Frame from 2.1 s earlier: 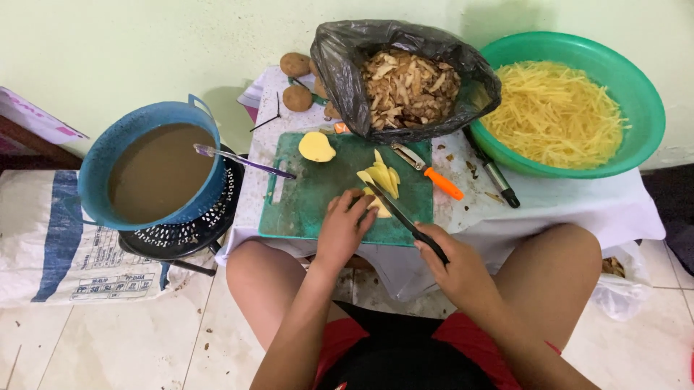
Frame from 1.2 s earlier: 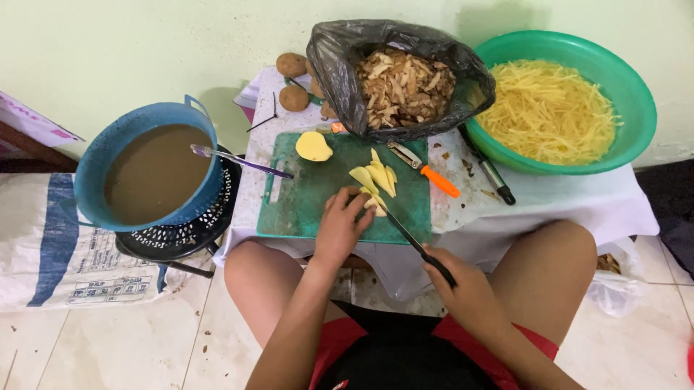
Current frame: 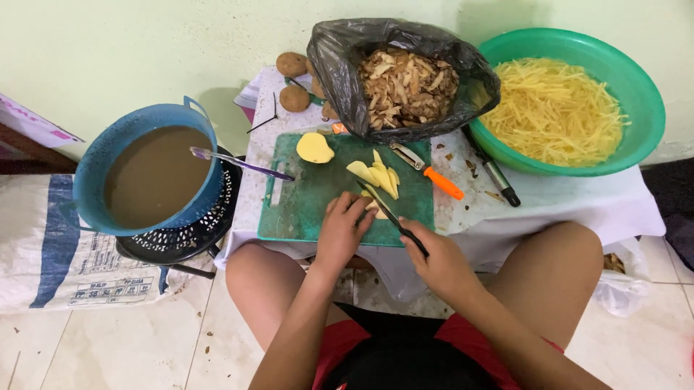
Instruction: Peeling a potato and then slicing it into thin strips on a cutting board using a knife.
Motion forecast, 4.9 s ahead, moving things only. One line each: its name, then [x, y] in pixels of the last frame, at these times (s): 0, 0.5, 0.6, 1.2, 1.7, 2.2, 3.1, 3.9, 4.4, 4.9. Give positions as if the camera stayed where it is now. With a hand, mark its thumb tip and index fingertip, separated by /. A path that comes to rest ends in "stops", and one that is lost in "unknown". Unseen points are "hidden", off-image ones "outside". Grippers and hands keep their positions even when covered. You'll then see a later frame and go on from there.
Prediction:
black-handled kitchen knife: [395, 220] [421, 251] [425, 252] [404, 228] [389, 220] [418, 250] [389, 221] [415, 225] [400, 234] [404, 225]
right hand: [410, 237]/[401, 221] [437, 280]/[434, 257] [440, 279]/[435, 256] [421, 245]/[409, 227] [404, 238]/[397, 220] [434, 278]/[431, 255] [402, 241]/[397, 225] [432, 243]/[422, 225] [414, 255]/[408, 234] [419, 242]/[409, 222]

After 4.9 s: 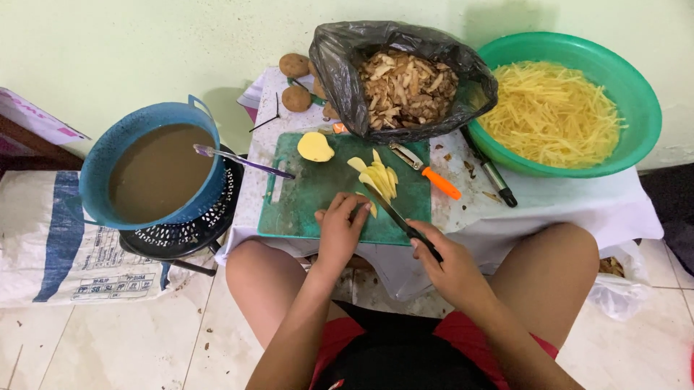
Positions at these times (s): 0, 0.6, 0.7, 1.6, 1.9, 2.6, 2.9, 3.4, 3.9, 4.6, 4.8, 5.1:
black-handled kitchen knife: [403, 223] [388, 219] [385, 217] [400, 232] [390, 225] [411, 228] [421, 214] [425, 216] [408, 237] [424, 208] [432, 226] [454, 242]
pile of potato slices: [377, 178] [377, 178] [377, 178] [377, 178] [377, 178] [377, 178] [377, 178] [377, 178] [377, 178] [390, 169] [389, 176] [389, 176]
left hand: [370, 204]/[372, 202] [372, 205]/[372, 205] [372, 205]/[372, 205] [371, 209]/[369, 206] [370, 202]/[369, 203] [370, 203]/[367, 204] [371, 197]/[370, 191] [375, 185]/[380, 179] [338, 193]/[354, 183] [315, 156]/[309, 146] [322, 146]/[304, 138] [335, 156]/[311, 138]
right hand: [418, 240]/[409, 220] [404, 235]/[391, 218] [398, 233]/[389, 216] [413, 258]/[406, 232] [403, 243]/[395, 224] [427, 241]/[417, 227] [432, 231]/[423, 212] [442, 244]/[429, 224] [432, 251]/[411, 231] [441, 216]/[432, 202] [454, 232]/[441, 220] [478, 246]/[463, 237]

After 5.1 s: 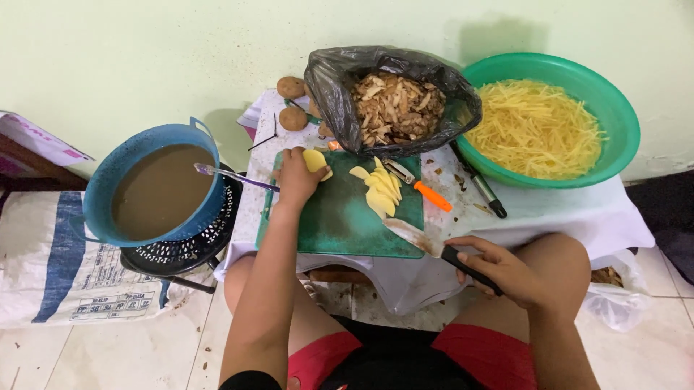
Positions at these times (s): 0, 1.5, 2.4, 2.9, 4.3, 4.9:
black-handled kitchen knife: [440, 250] [383, 230] [377, 233] [387, 247] [380, 237] [366, 224]
peeled potato half: [316, 164] [344, 217] stops
left hand: [327, 169]/[304, 152] [355, 229]/[352, 212] stops
right hand: [463, 254]/[449, 245] [397, 244]/[386, 224] [392, 264]/[385, 240] [399, 279]/[394, 253] [394, 256]/[383, 233] [379, 245]/[371, 226]

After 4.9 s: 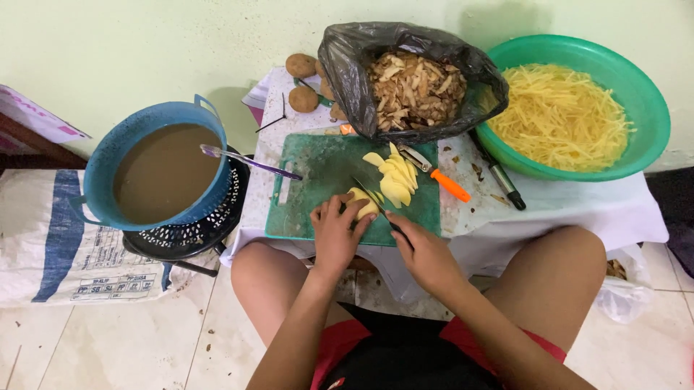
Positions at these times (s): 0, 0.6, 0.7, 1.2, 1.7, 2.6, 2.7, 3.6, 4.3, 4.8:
black-handled kitchen knife: [385, 213] [402, 232] [400, 230] [389, 224] [402, 229] [401, 241] [407, 246] [383, 216] [399, 228] [393, 228]
right hand: [399, 235]/[390, 216] [414, 249]/[403, 224] [414, 250]/[402, 225] [403, 244]/[395, 223] [414, 247]/[404, 222] [410, 267]/[405, 241] [416, 272]/[411, 247] [396, 236]/[388, 216] [415, 249]/[404, 224] [408, 249]/[397, 225]

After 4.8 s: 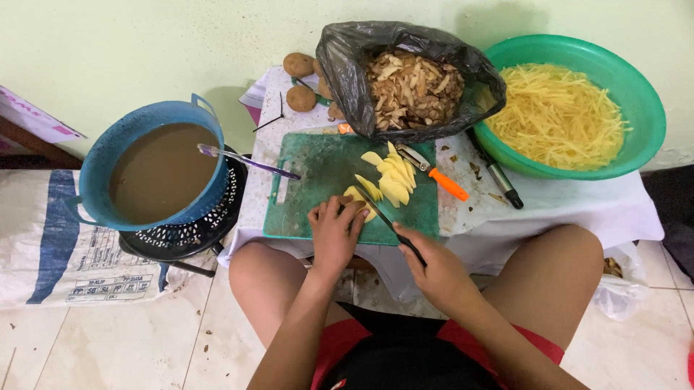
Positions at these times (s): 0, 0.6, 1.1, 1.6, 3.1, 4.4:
black-handled kitchen knife: [393, 227] [391, 232] [398, 230] [387, 226] [405, 249] [382, 226]
left hand: [370, 210]/[365, 207] [370, 210]/[364, 206] [367, 211]/[364, 206] [368, 209]/[365, 205] [365, 213]/[360, 204] [358, 197]/[357, 212]
right hand: [407, 249]/[397, 225] [404, 256]/[396, 234] [409, 245]/[399, 221] [400, 250]/[392, 227] [418, 279]/[412, 253] [392, 246]/[382, 222]

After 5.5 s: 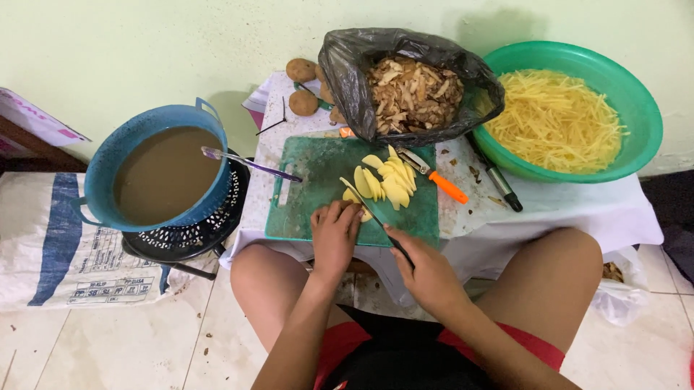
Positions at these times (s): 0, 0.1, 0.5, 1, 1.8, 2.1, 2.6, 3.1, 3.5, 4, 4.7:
black-handled kitchen knife: [385, 230] [383, 229] [376, 220] [395, 233] [382, 228] [375, 222] [391, 227] [426, 214] [450, 207] [389, 229] [384, 232]
left hand: [366, 211]/[363, 208] [365, 209]/[363, 209] [363, 209]/[363, 210] [363, 211]/[362, 211] [356, 204]/[359, 217] [360, 208]/[359, 211] [360, 208]/[357, 207] [341, 195]/[347, 192] [377, 172]/[380, 172] [352, 206]/[353, 205] [354, 205]/[355, 209]
right hand: [397, 249]/[388, 226] [395, 250]/[385, 226] [387, 239]/[377, 217] [408, 253]/[400, 231] [391, 248]/[382, 224] [384, 240]/[376, 219] [403, 247]/[396, 228] [445, 224]/[436, 213] [469, 220]/[461, 208] [403, 249]/[390, 226] [400, 249]/[386, 228]

